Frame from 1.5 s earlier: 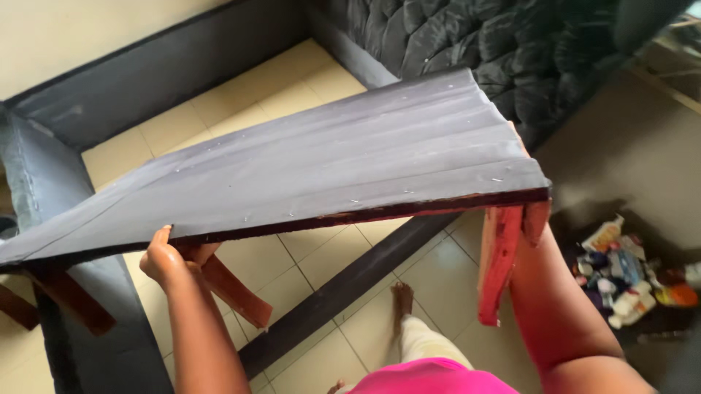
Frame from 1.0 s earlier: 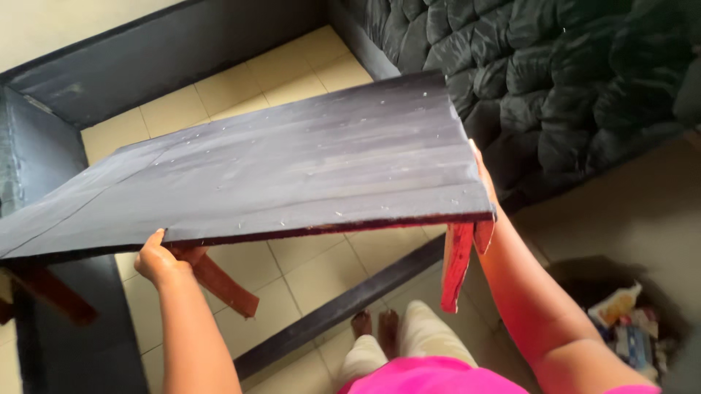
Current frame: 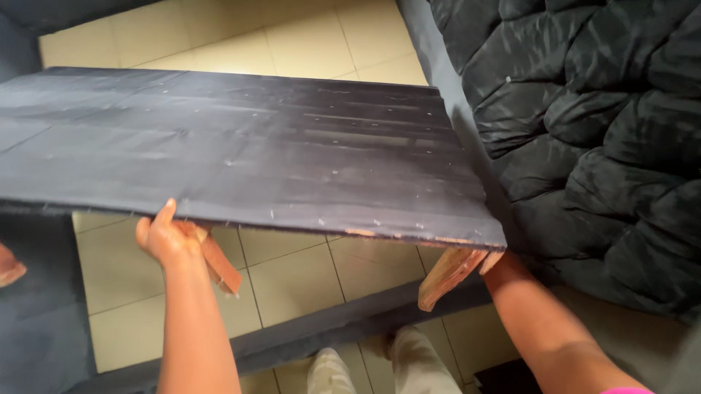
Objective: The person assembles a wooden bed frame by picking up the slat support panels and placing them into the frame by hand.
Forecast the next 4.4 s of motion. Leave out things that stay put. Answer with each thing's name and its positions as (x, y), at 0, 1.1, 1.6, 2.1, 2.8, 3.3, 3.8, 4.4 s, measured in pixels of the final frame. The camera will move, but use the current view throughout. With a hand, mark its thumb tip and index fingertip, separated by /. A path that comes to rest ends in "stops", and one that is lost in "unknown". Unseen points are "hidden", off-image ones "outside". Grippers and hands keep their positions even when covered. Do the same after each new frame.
fabric-covered wooden slat panel: (225, 148) (312, 164) (323, 206) (335, 211) (324, 224) (286, 230) (303, 211) (308, 216)
left hand: (172, 202)/(159, 217) (268, 224)/(271, 232) (296, 269)/(301, 270) (330, 278)/(338, 301) (255, 291)/(270, 300) (255, 282)/(268, 282) (249, 295)/(262, 296) (260, 297)/(274, 300)
right hand: (457, 188)/(436, 189) (472, 148)/(461, 154) (468, 194)/(471, 193) (449, 229)/(475, 223) (439, 231)/(462, 248) (427, 209)/(447, 221) (428, 230)/(451, 246) (434, 224)/(436, 230)

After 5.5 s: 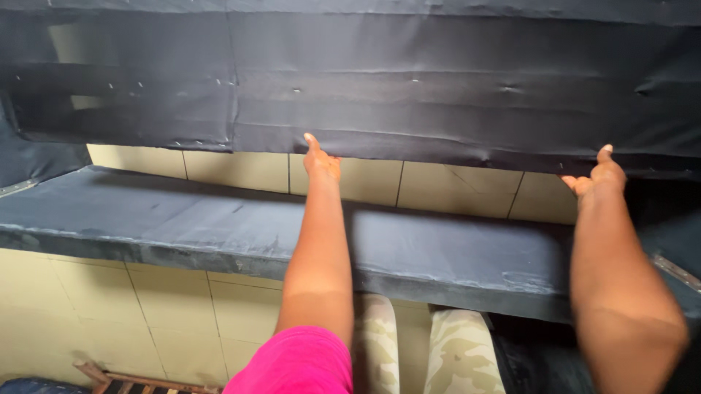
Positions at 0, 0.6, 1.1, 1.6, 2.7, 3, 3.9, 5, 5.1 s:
fabric-covered wooden slat panel: (372, 60) (377, 58) (386, 76) (400, 70) (386, 88) (384, 92) (326, 17) (380, 135) (382, 132)
left hand: (307, 134)/(320, 145) (280, 129)/(297, 133) (273, 135)/(288, 134) (285, 130)/(297, 129) (284, 136)/(298, 138) (285, 139)/(300, 140) (287, 185)/(300, 178) (279, 176)/(288, 173) (282, 183)/(289, 182)
right hand: (608, 144)/(592, 161) (573, 151)/(588, 185) (560, 153)/(568, 179) (581, 143)/(598, 175) (574, 156)/(566, 169) (575, 163)/(563, 170) (542, 199)/(524, 202) (508, 196)/(507, 198) (508, 201)/(507, 201)

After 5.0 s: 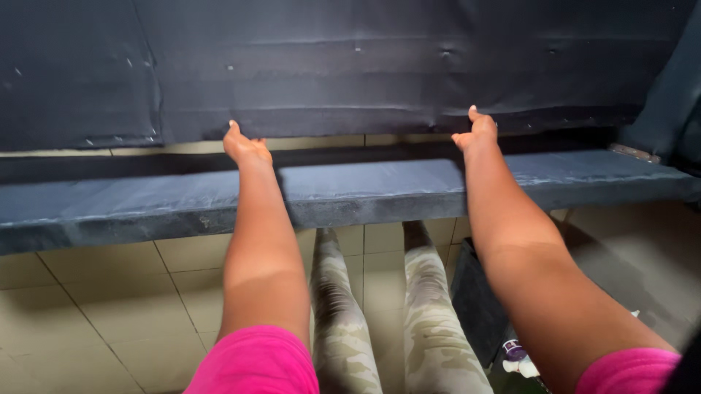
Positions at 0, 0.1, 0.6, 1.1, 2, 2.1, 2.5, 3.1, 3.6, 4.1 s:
fabric-covered wooden slat panel: (340, 49) (340, 47) (343, 33) (348, 35) outside stops
left hand: (230, 121)/(239, 118) (234, 129)/(242, 129) (238, 133)/(248, 133) (243, 147)/(249, 154) (61, 216)/(146, 130) outside/(85, 162) outside outside outside outside
right hand: (474, 104)/(472, 109) (474, 109)/(472, 112) (475, 110)/(467, 112) (473, 124)/(467, 126) (576, 102)/(496, 83) (609, 125)/(508, 93) outside/(606, 237) outside outside outside

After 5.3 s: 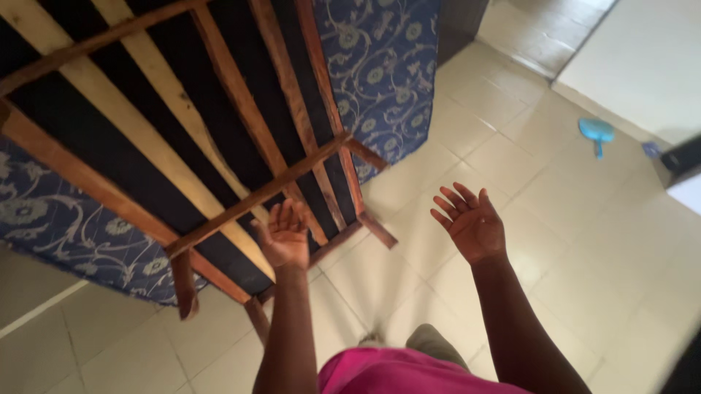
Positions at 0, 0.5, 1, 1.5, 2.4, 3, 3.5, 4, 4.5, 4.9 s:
fabric-covered wooden slat panel: (186, 109) (186, 109) (186, 109) (186, 109) (186, 109) (188, 105) (193, 100) (196, 115) (205, 148) (258, 191)
left hand: (255, 223)/(277, 205) (307, 182)/(319, 167) (334, 206)/(339, 186) (387, 137)/(372, 134) (373, 20)/(359, 30) (325, 9)/(316, 23) (351, 12)/(339, 26) (382, 57)/(374, 64) (473, 70)/(479, 86) outside
right hand: (485, 190)/(456, 186) (430, 99)/(408, 108) (433, 80)/(412, 95) (404, 41)/(388, 57) outside/(335, 11) (288, 1)/(275, 7) (308, 10)/(293, 14) (351, 20)/(328, 17) (404, 43)/(380, 52) (437, 92)/(419, 109)

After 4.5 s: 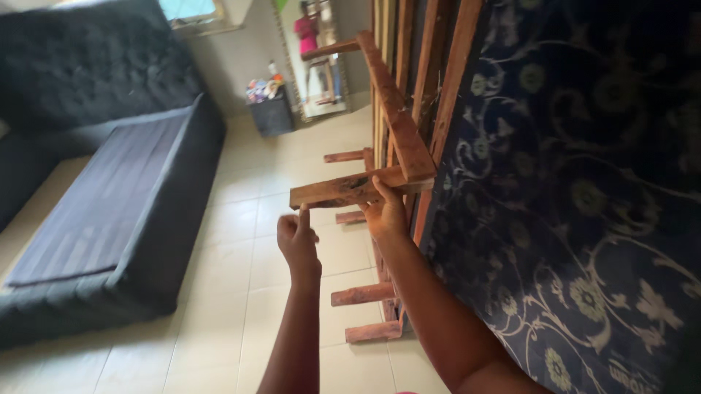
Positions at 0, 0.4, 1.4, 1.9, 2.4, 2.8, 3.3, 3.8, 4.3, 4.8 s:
fabric-covered wooden slat panel: (407, 120) (380, 156) (354, 188) (297, 168) (294, 176) (245, 179) (178, 194) (145, 214) (98, 220) (53, 235)
left hand: (305, 204)/(300, 223) (385, 141)/(339, 99) (295, 158)/(260, 130) (210, 174)/(166, 149) (127, 145)/(118, 139) (39, 178)/(28, 164) outside outside outside outside
right hand: (376, 182)/(384, 170) (325, 202)/(324, 190) (356, 241)/(347, 234) (320, 245)/(314, 239) (302, 250)/(303, 242) (261, 260)/(263, 253) (204, 280)/(208, 271) (110, 292)/(121, 282) (46, 297)/(61, 290) outside

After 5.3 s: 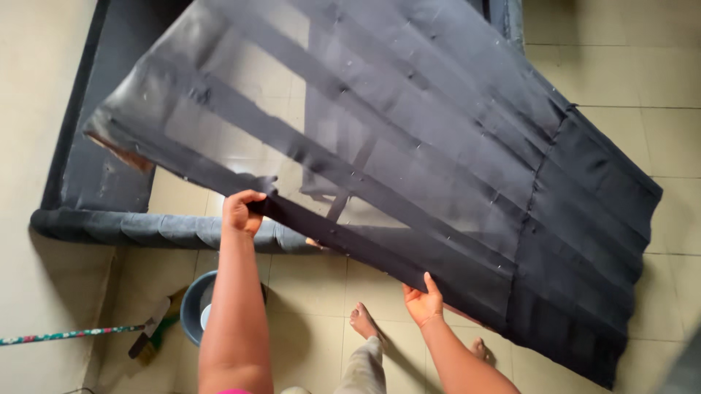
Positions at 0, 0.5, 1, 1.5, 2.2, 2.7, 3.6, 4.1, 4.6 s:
fabric-covered wooden slat panel: (378, 142) (380, 160) (401, 156) stops
left hand: (257, 193)/(255, 195) (254, 196)/(253, 194) (246, 236)/(239, 226) (411, 358)/(414, 321) outside outside outside outside (655, 343)/(637, 339)
right hand: (427, 273)/(422, 267) (420, 272)/(411, 267) (420, 277)/(404, 293) (660, 365)/(594, 342) outside outside outside outside (672, 260)/(659, 268)

